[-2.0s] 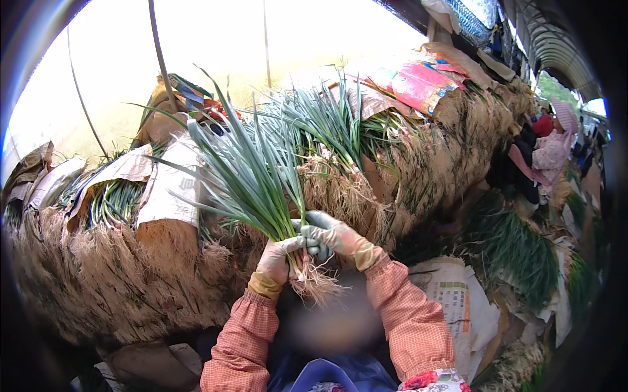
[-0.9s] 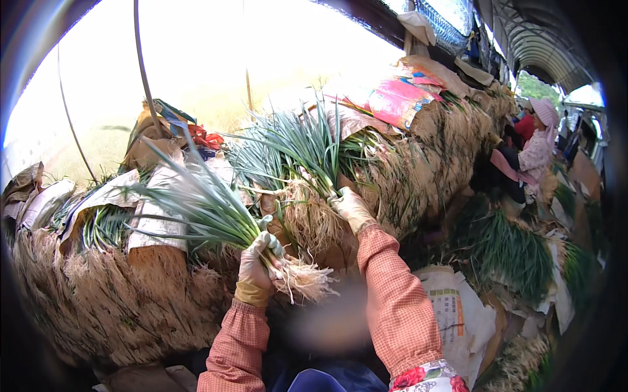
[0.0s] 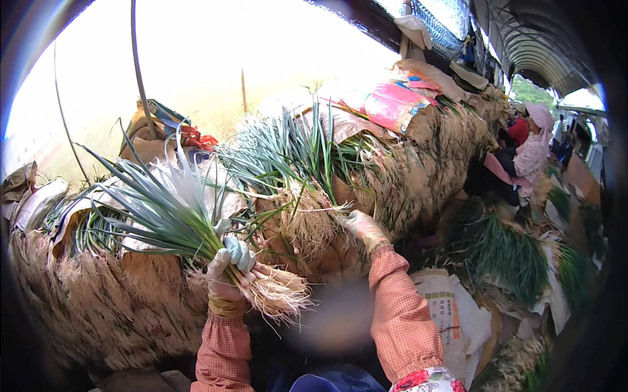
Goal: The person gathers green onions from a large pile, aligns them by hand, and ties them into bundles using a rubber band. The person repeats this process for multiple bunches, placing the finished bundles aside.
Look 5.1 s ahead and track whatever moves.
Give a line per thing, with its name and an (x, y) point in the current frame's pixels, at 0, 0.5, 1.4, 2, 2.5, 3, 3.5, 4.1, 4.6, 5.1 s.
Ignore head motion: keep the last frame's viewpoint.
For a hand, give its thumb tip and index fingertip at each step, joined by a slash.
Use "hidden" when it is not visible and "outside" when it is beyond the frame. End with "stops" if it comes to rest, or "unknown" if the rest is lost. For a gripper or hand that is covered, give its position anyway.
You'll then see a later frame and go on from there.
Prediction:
bunch of green onions: (191, 231) (237, 230) (233, 242) (163, 244) (189, 248) (174, 282) (171, 280) (94, 316) (197, 289) (223, 287)
green onion: (289, 206) (283, 212) (291, 244) hidden hidden hidden hidden hidden hidden hidden
green onion: hidden hidden hidden hidden (280, 244) (305, 330) hidden hidden hidden hidden
left hand: (223, 250)/(231, 259) (282, 259)/(282, 247) (290, 274)/(285, 264) (206, 250)/(213, 229) (208, 264)/(221, 263) (181, 311)/(191, 328) (185, 323)/(190, 336) outside (216, 337)/(230, 320) (244, 324)/(258, 315)
right hand: (338, 216)/(349, 220) (290, 280)/(298, 273) (290, 271)/(289, 266) (281, 219)/(285, 190) (353, 304)/(347, 295) (344, 291)/(336, 288) (325, 326)/(322, 323) (301, 150)/(286, 161) (223, 303)/(204, 305) (299, 293)/(298, 291)

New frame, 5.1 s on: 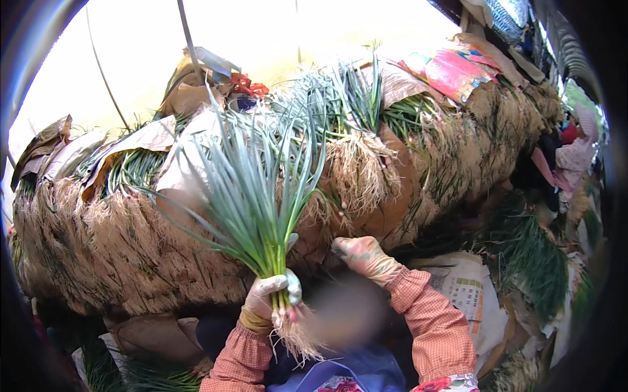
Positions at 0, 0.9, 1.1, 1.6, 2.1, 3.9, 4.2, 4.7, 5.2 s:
bunch of green onions: (263, 233) (274, 183) (282, 186) (278, 202) (226, 192) (230, 190) (227, 186) (230, 178) (232, 165)
left hand: (279, 277)/(295, 268) (316, 216)/(326, 207) (323, 222)/(330, 214) (315, 241)/(320, 232) (280, 214)/(290, 213) (268, 223)/(278, 211) (265, 216)/(279, 206) (283, 197)/(287, 176) (276, 177)/(288, 173)
right hand: (339, 252)/(339, 249) (343, 206)/(338, 215) (319, 210)/(327, 210) (309, 203)/(311, 210) (315, 177)/(310, 168) (282, 191)/(282, 199) (301, 151)/(310, 142) (323, 128)/(324, 130) (319, 154)/(319, 160)

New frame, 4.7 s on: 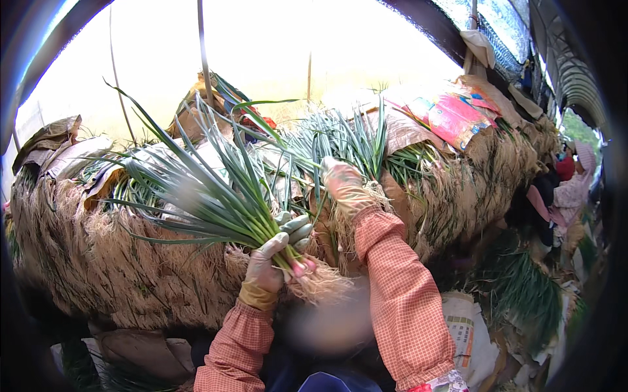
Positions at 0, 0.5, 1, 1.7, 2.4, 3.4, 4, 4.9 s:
bunch of green onions: (235, 214) (237, 200) (262, 183) (250, 183) (286, 210) (291, 242) (289, 237) (286, 187)
green onion: hidden hidden hidden (390, 141) (354, 190) hidden hidden hidden
left hand: (286, 237)/(290, 216) (278, 215)/(290, 213) (305, 200)/(314, 197) (266, 197)/(279, 193) (324, 246)/(327, 232) (326, 289)/(331, 278) (323, 276)/(330, 274) (324, 208)/(337, 206)
right hand: (326, 171)/(326, 172) (321, 197)/(320, 202) (384, 276)/(380, 276) (379, 157)/(380, 159) (360, 241)/(359, 241) (323, 244)/(322, 251) (321, 272)/(318, 272) (371, 177)/(373, 179)

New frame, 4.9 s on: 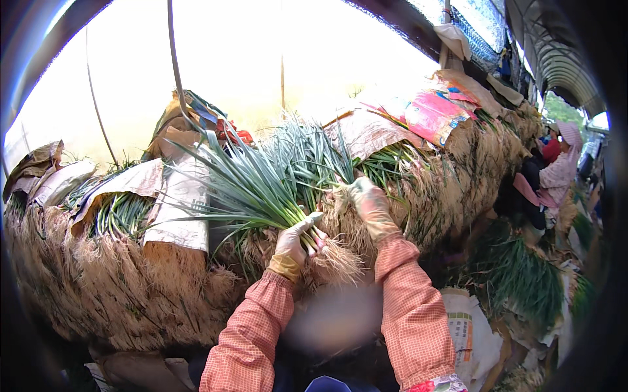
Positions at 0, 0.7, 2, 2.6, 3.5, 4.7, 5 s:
bunch of green onions: (267, 201) (268, 233) (243, 233) (240, 203) (209, 185) (248, 227) (220, 199)
left hand: (307, 218)/(319, 215) (292, 260)/(309, 258) (274, 262)/(285, 253) (277, 221)/(290, 217) (224, 211)/(238, 215) (276, 251)/(295, 246) (255, 222)/(269, 222)
right hand: (353, 184)/(355, 185) (313, 278)/(309, 276) (356, 211)/(358, 218) (342, 176)/(355, 170) (352, 214)/(350, 200) (308, 260)/(311, 256) (327, 243)/(337, 240)

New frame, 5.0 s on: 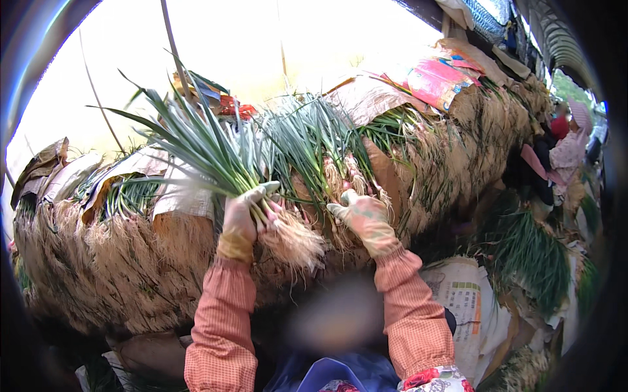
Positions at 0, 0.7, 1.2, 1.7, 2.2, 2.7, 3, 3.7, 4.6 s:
bunch of green onions: (224, 169) (243, 210) (246, 224) (254, 221) (262, 226) (253, 232) (255, 222) (271, 224) (239, 207)
green onion: hidden hidden hidden hidden (301, 212) (286, 213) (294, 195) (309, 209) hidden
green onion leaf: hidden hidden (407, 203) (400, 218) hidden hidden hidden hidden hidden
left hand: (259, 188)/(273, 187) (265, 235)/(281, 229) (281, 246)/(291, 239) (285, 244)/(296, 238) (291, 257)/(308, 252) (272, 270)/(287, 268) (279, 257)/(288, 250) (299, 254)/(313, 247) (275, 242)/(285, 241)
right hand: (332, 207)/(341, 204) (341, 218)/(336, 223) (353, 208)/(338, 207) (368, 210)/(359, 202) (321, 256)/(328, 252) (283, 251)/(282, 256) (303, 232)/(304, 232) (331, 234)/(326, 237) (332, 207)/(322, 208)

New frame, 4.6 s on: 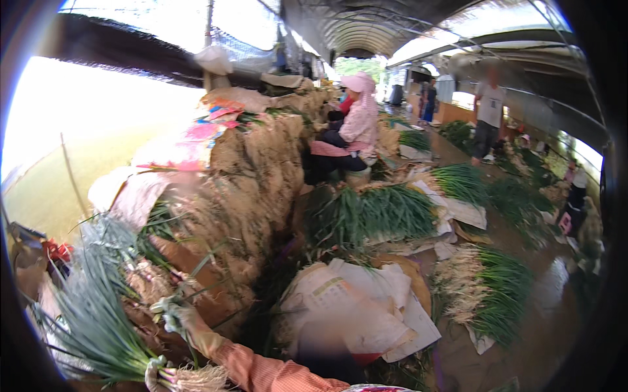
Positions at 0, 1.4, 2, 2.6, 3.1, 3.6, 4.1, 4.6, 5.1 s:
bunch of green onions: (103, 348) (115, 335) (124, 349) (124, 352) (110, 352) (121, 357) (128, 361) stops
green onion: hidden (133, 304) (131, 304) (128, 316) hidden hidden hidden hidden hidden
left hand: (147, 362)/(153, 357) (147, 348)/(158, 338) (152, 368)/(157, 356) (161, 371)/(165, 352) (139, 369)/(145, 349) (150, 372)/(155, 353) (165, 385)/(170, 370) (156, 368)/(162, 347) (155, 373)/(162, 362)
right hand: (158, 310)/(154, 315) (172, 341)/(174, 344) (143, 330)/(143, 338) (184, 339)/(187, 341) (155, 299)/(154, 301) (172, 276)/(160, 254) (170, 248)/(164, 249) (169, 299)/(178, 302) (153, 349)/(153, 345)

